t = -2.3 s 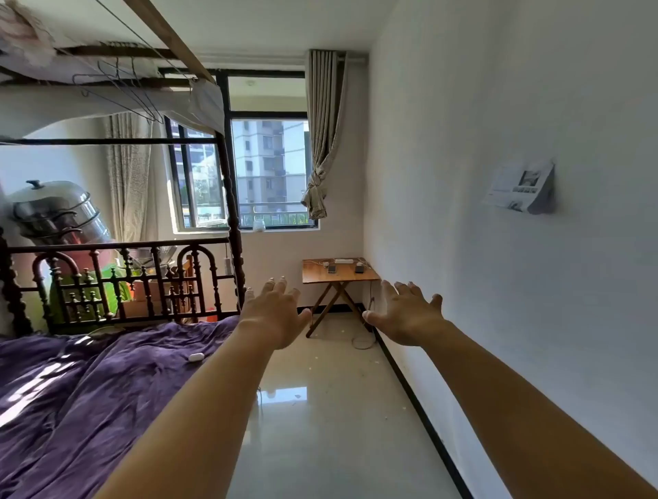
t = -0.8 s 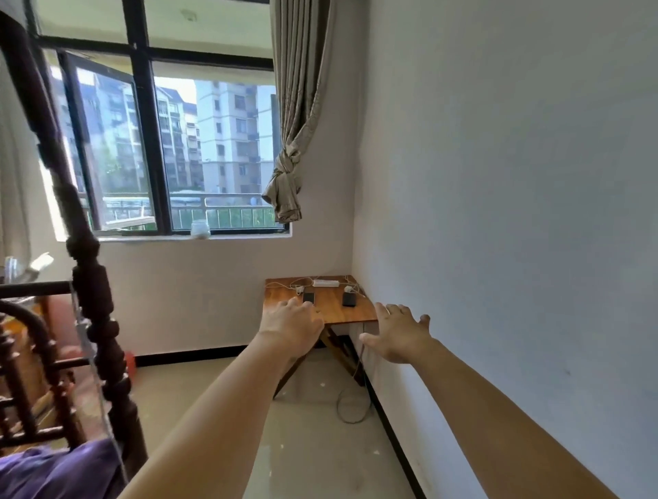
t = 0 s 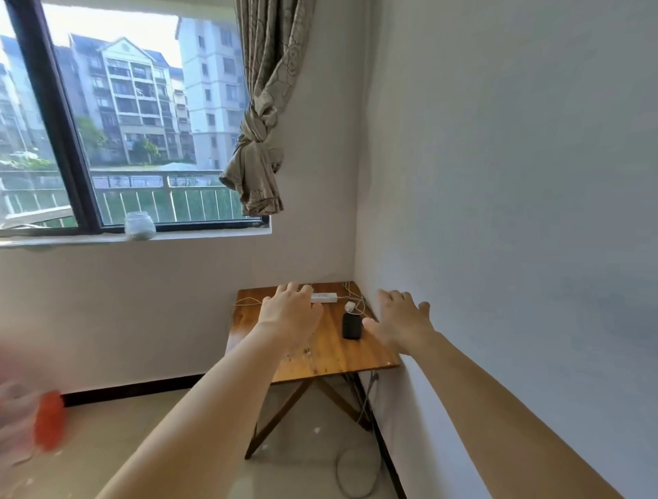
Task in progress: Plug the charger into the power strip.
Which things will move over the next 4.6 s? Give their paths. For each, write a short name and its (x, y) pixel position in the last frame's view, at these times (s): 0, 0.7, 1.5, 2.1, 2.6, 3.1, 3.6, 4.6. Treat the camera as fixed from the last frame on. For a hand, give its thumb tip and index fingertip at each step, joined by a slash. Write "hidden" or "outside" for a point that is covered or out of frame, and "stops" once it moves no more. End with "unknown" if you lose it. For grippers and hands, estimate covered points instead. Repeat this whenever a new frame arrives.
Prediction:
white charger plug: (350, 307) (350, 307) (350, 307) (348, 306) (337, 290) (333, 286) (327, 289) (323, 291)
left hand: (315, 301)/(310, 289) (325, 252)/(321, 251) (321, 293)/(319, 293) (321, 311)/(319, 305) (318, 299)/(316, 292) (319, 300)/(319, 302) (316, 297)/(316, 291) (315, 298)/(315, 292)
right hand: (366, 316)/(376, 296) (348, 265)/(354, 254) (338, 296)/(344, 294) (342, 306)/(350, 302) (337, 287)/(337, 286) (334, 284)/(335, 284) (326, 286)/(325, 288) (319, 290)/(320, 288)

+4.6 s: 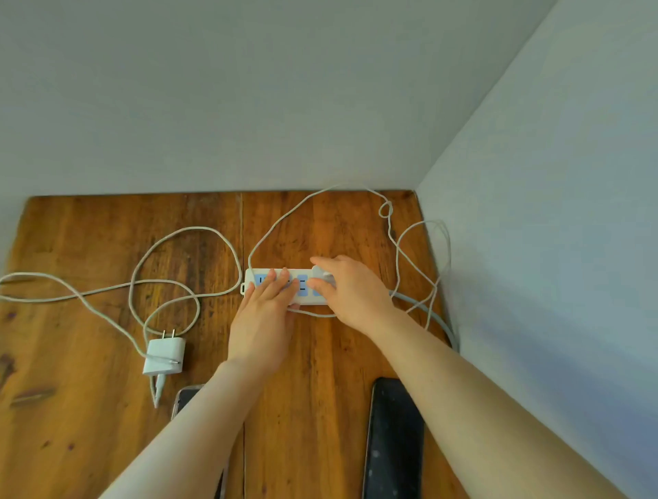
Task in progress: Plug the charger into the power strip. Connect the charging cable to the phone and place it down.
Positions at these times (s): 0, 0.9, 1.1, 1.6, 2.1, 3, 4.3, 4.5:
white charger plug: (322, 274) hidden hidden (329, 287) stops
black-cased phone: (394, 442) (394, 442) (394, 442) (394, 442) (394, 442) (397, 437) outside outside
white charging cable: (397, 245) (410, 261) (441, 351) outside outside outside outside outside
left hand: (290, 304)/(294, 272) (362, 308)/(373, 302) (464, 431)/(497, 434) outside outside outside/(367, 471) outside outside
right hand: (309, 279)/(313, 252) (549, 333)/(534, 329) outside unknown

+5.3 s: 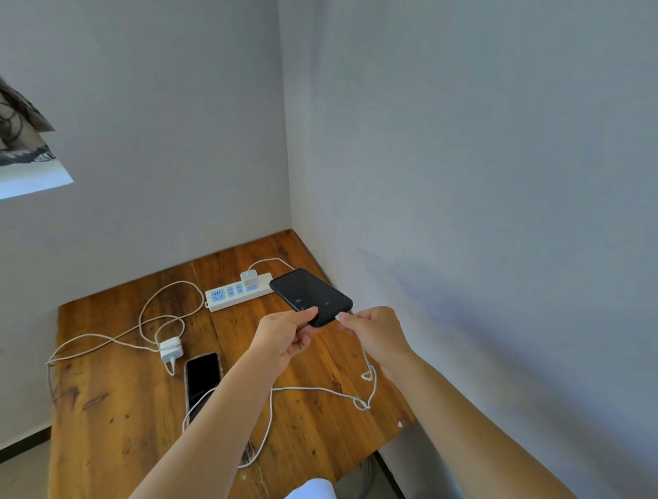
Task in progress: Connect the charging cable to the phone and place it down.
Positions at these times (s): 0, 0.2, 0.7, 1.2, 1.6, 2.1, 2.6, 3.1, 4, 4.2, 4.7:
black-cased phone: (311, 296) (306, 302) (318, 292) (325, 303) (327, 303) (325, 305) (322, 306) (303, 300) (217, 363) (228, 355) (304, 335)
white charging cable: (329, 391) (329, 390) (323, 389) (323, 389) (323, 389) (323, 389) (323, 389) (323, 389) (280, 375) (299, 381) (347, 334)
left hand: (318, 311)/(311, 313) (315, 318)/(309, 320) (311, 313)/(314, 312) (308, 327)/(315, 319) (310, 325)/(316, 320) (309, 326)/(315, 322) (306, 328)/(311, 321) (288, 327)/(296, 318) (209, 390)/(213, 382) (222, 381)/(227, 374) (298, 352)/(299, 350)
right hand: (341, 309)/(337, 325) (336, 313)/(334, 328) (353, 304)/(339, 306) (349, 325)/(340, 317) (349, 325)/(341, 318) (349, 327)/(341, 319) (347, 328)/(338, 319) (330, 332)/(322, 332) (277, 394)/(270, 386) (308, 374)/(305, 377) (347, 334)/(351, 337)

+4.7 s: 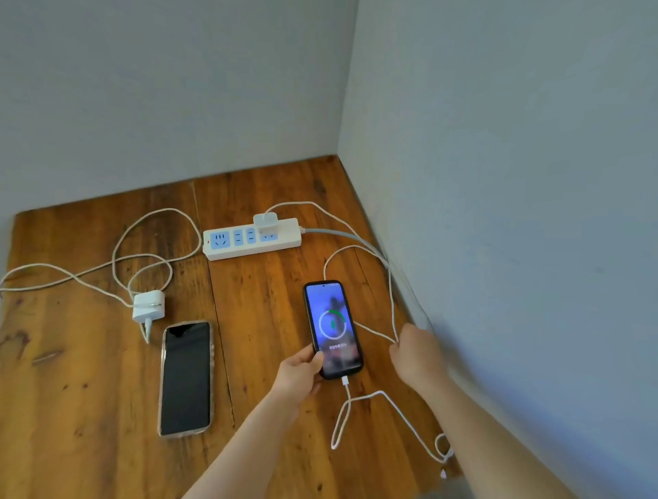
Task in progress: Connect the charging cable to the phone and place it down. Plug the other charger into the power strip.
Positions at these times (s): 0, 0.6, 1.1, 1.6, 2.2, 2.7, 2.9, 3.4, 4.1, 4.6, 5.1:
white charger plug: (148, 306) (148, 306) (148, 306) (147, 304) (172, 306) (246, 272) (269, 265) (224, 237) (214, 224) (206, 225) (205, 227)
white charging cable: (395, 340) (373, 339) stops
white charging cable: (114, 261) (114, 261) (114, 261) (114, 261) (117, 303) (115, 345) (126, 339) (145, 296) (140, 299) stops
left hand: (320, 350)/(322, 344) (273, 340)/(271, 334) (140, 336)/(146, 321) (101, 317)/(128, 276) (127, 327)/(139, 318) (179, 333)/(176, 361) (176, 337)/(174, 359) (185, 255)/(185, 243) (203, 247)/(199, 226) (204, 246)/(200, 226) (187, 240)/(194, 230)
right hand: (395, 336)/(398, 341) (322, 334)/(322, 324) (196, 342)/(203, 324) (134, 316)/(162, 291) (165, 314)/(175, 306) (250, 274)/(244, 274) (270, 272)/(284, 272) (223, 235)/(238, 218) (208, 211)/(221, 214) (193, 225)/(213, 218) (192, 227)/(217, 219)

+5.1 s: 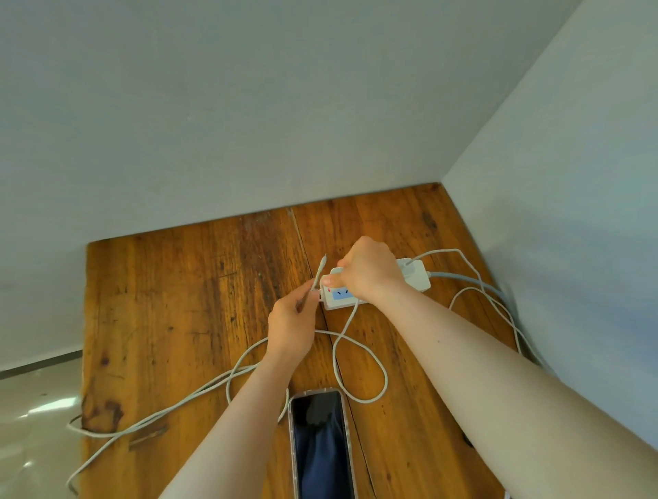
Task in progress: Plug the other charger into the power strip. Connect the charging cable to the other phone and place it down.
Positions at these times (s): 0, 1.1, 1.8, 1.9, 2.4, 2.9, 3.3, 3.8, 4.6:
white charger plug: (338, 276) (351, 287) stops
clear-cased phone: (322, 448) (322, 448) (317, 439) (315, 432) (327, 432) (330, 436) (334, 448) (340, 455) (365, 469)
white charging cable: (247, 360) (211, 444) outside outside outside outside outside outside outside
left hand: (314, 289)/(312, 274) outside outside outside/(284, 485) outside/(324, 480) outside outside outside outside
right hand: (320, 274)/(341, 262) (490, 495)/outside outside outside outside outside outside outside outside

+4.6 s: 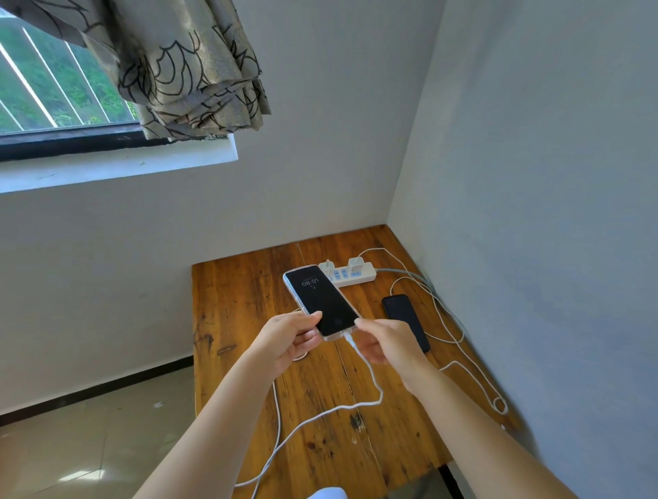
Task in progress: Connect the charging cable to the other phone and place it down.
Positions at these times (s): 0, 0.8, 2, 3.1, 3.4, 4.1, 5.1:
clear-cased phone: (322, 301) (338, 309) (337, 310) (331, 320) (327, 331) (327, 356) (326, 354)
left hand: (323, 316)/(321, 313) (324, 331)/(333, 319) (323, 329)/(332, 319) (317, 334)/(327, 325) (313, 343)/(321, 332) (313, 361)/(314, 358) (319, 370)/(318, 359)
right hand: (356, 319)/(351, 335) (367, 341)/(363, 324) (365, 339)/(361, 325) (359, 347)/(353, 331) (352, 355)/(348, 340) (351, 378)/(347, 365) (338, 376)/(341, 366)

